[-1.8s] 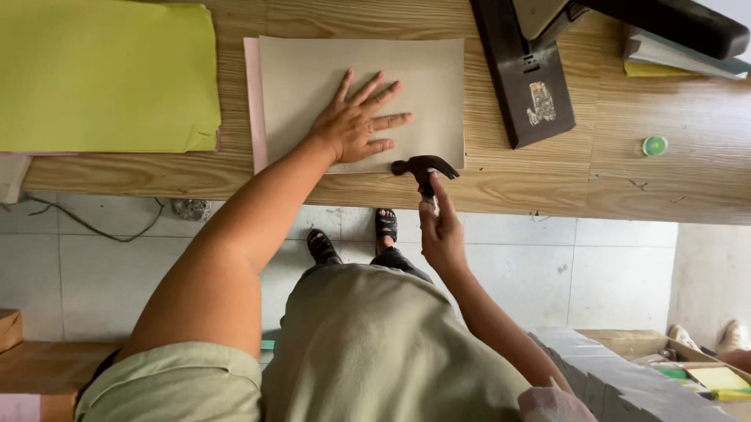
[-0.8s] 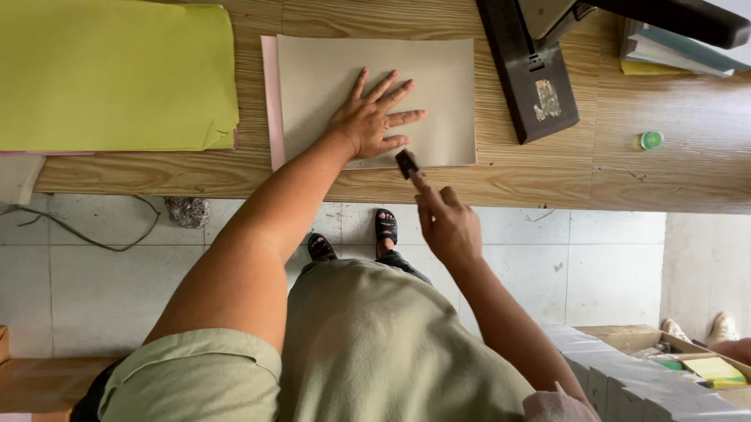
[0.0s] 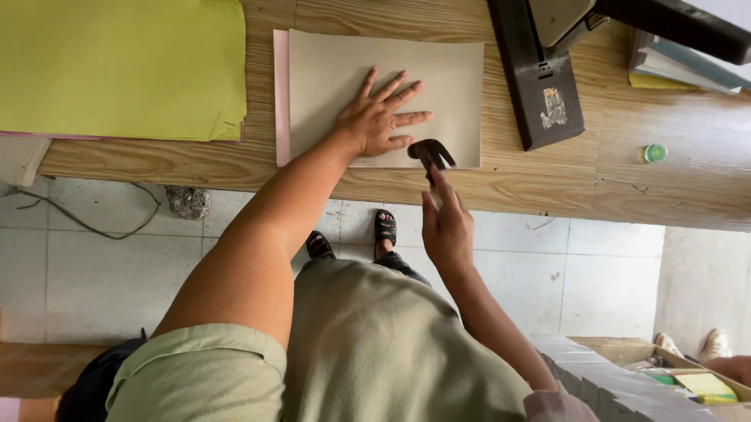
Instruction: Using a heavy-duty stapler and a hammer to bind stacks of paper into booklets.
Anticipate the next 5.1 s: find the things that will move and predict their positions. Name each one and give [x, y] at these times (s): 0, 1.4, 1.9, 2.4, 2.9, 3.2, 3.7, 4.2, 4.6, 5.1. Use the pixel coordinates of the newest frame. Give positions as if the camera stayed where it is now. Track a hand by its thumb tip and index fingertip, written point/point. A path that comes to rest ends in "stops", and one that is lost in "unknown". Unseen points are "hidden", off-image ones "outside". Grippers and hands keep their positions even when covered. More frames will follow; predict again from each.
small claw hammer: [434, 173] [385, 176] [363, 184] [380, 183] [405, 175] [408, 186] [389, 179] [361, 183] [358, 186] [358, 193]
left hand: [414, 141]/[433, 114] [356, 146]/[372, 111] [355, 139]/[373, 112] [356, 141]/[372, 112] [321, 140]/[328, 102] [350, 143]/[351, 102] [329, 163]/[341, 135] stops
right hand: [428, 196]/[435, 168] [385, 196]/[394, 166] [369, 205]/[363, 175] [380, 206]/[380, 179] [406, 195]/[408, 160] [408, 206]/[410, 175] [392, 198]/[395, 167] [361, 203]/[358, 167] [365, 206]/[357, 182] [365, 213]/[358, 185]

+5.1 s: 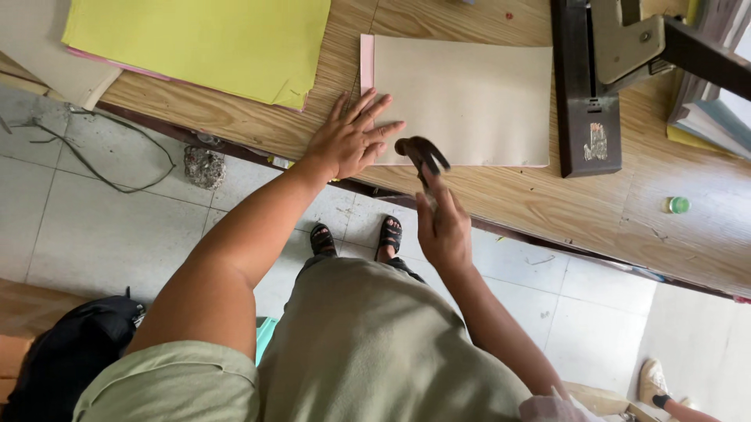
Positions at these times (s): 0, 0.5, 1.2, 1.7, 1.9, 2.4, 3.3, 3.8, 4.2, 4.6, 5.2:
small claw hammer: [426, 175] [430, 171] [484, 179] [513, 180] [531, 185] [560, 178] [631, 187] [630, 196] stops
beige and white stapled booklet: [456, 102] [462, 104] [461, 103] [463, 103] [463, 104] [468, 101] [463, 146] [509, 97] [455, 126] [457, 128] [453, 139]
left hand: [383, 146]/[400, 125] [388, 146]/[404, 126] [401, 154]/[406, 123] [401, 156]/[408, 122] [401, 156]/[408, 123] [420, 147]/[426, 111] [425, 180]/[449, 172] [451, 125]/[440, 114] [403, 203]/[392, 212] [424, 209]/[416, 219] [414, 222]/[412, 226]
right hand: [423, 196]/[424, 168] [431, 191]/[430, 163] [474, 198]/[482, 181] [501, 199]/[512, 175] [522, 204]/[536, 179] [551, 194]/[563, 173] [615, 198]/[644, 178] [570, 203]/[590, 188] [488, 233]/[481, 241] [462, 207]/[442, 214] [463, 209]/[450, 211]

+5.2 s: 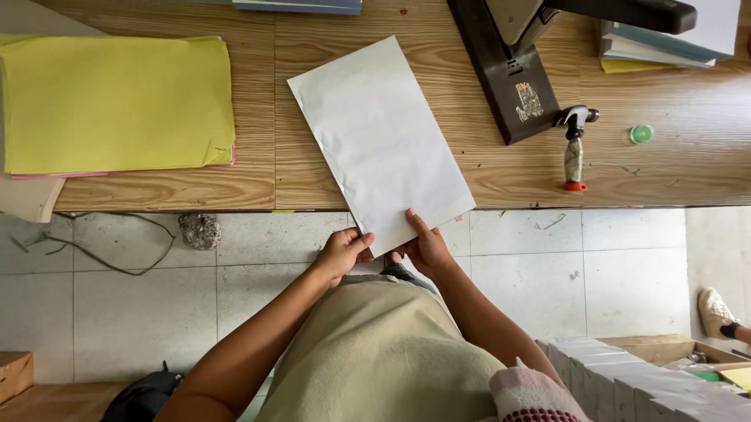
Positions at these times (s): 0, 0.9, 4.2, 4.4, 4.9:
beige and white stapled booklet: [380, 147] outside hidden hidden hidden
yellow-covered paper stack: [119, 104] [119, 104] [143, 116] [148, 119] [143, 124]
left hand: [372, 234]/[374, 239] [387, 230]/[398, 221] [49, 137]/outside [66, 144]/outside [29, 129]/[46, 131]
right hand: [407, 210]/[398, 215] outside [515, 29]/[495, 60] [469, 29]/outside [343, 122]/[342, 102]

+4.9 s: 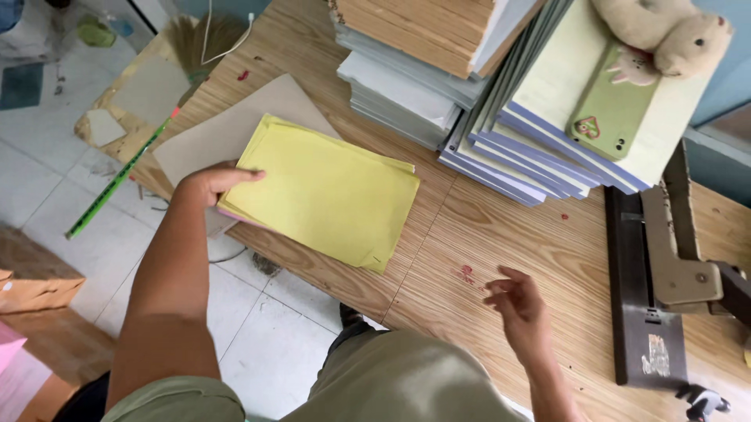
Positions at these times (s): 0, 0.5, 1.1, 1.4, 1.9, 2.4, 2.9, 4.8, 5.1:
yellow-covered paper stack: [323, 191] [348, 224] [357, 211] [358, 221] [381, 228] outside outside outside outside
left hand: [266, 176]/[268, 175] [265, 229]/[266, 222] [306, 226]/[297, 211] [306, 236]/[294, 222] [317, 228]/[307, 215] [469, 379]/[478, 344] outside outside outside
right hand: [495, 291]/[499, 272] [431, 226]/[420, 234] [421, 229]/[432, 205] [419, 239]/[426, 232] [451, 282]/[460, 256] outside outside outside outside

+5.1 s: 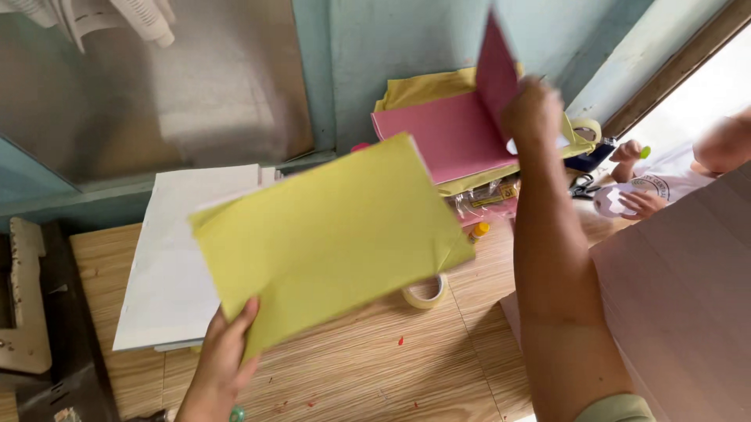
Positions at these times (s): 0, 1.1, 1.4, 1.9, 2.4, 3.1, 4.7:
yellow-covered paper stack: [332, 240] [462, 145] [462, 145] [462, 145] hidden hidden hidden
printed white sheet with pink sheets: [502, 80] [488, 124] [488, 124] [488, 124] hidden hidden hidden
left hand: [256, 297]/[255, 280] [367, 252]/[366, 261] [320, 369]/[321, 368] outside outside outside outside
right hand: [521, 102]/[520, 101] [444, 238]/[445, 209] outside outside outside outside outside

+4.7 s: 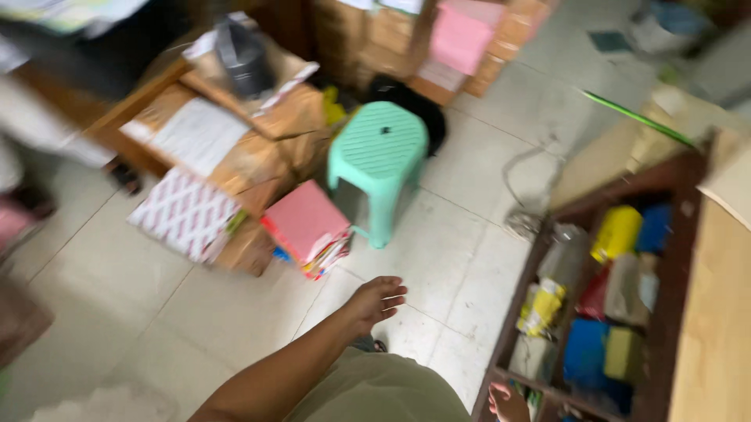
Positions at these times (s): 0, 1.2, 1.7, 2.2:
left hand: [399, 283]/[400, 281] [610, 194]/[611, 195] outside/[749, 235] outside
right hand: [490, 386]/[491, 384] [696, 278]/[681, 277] outside outside

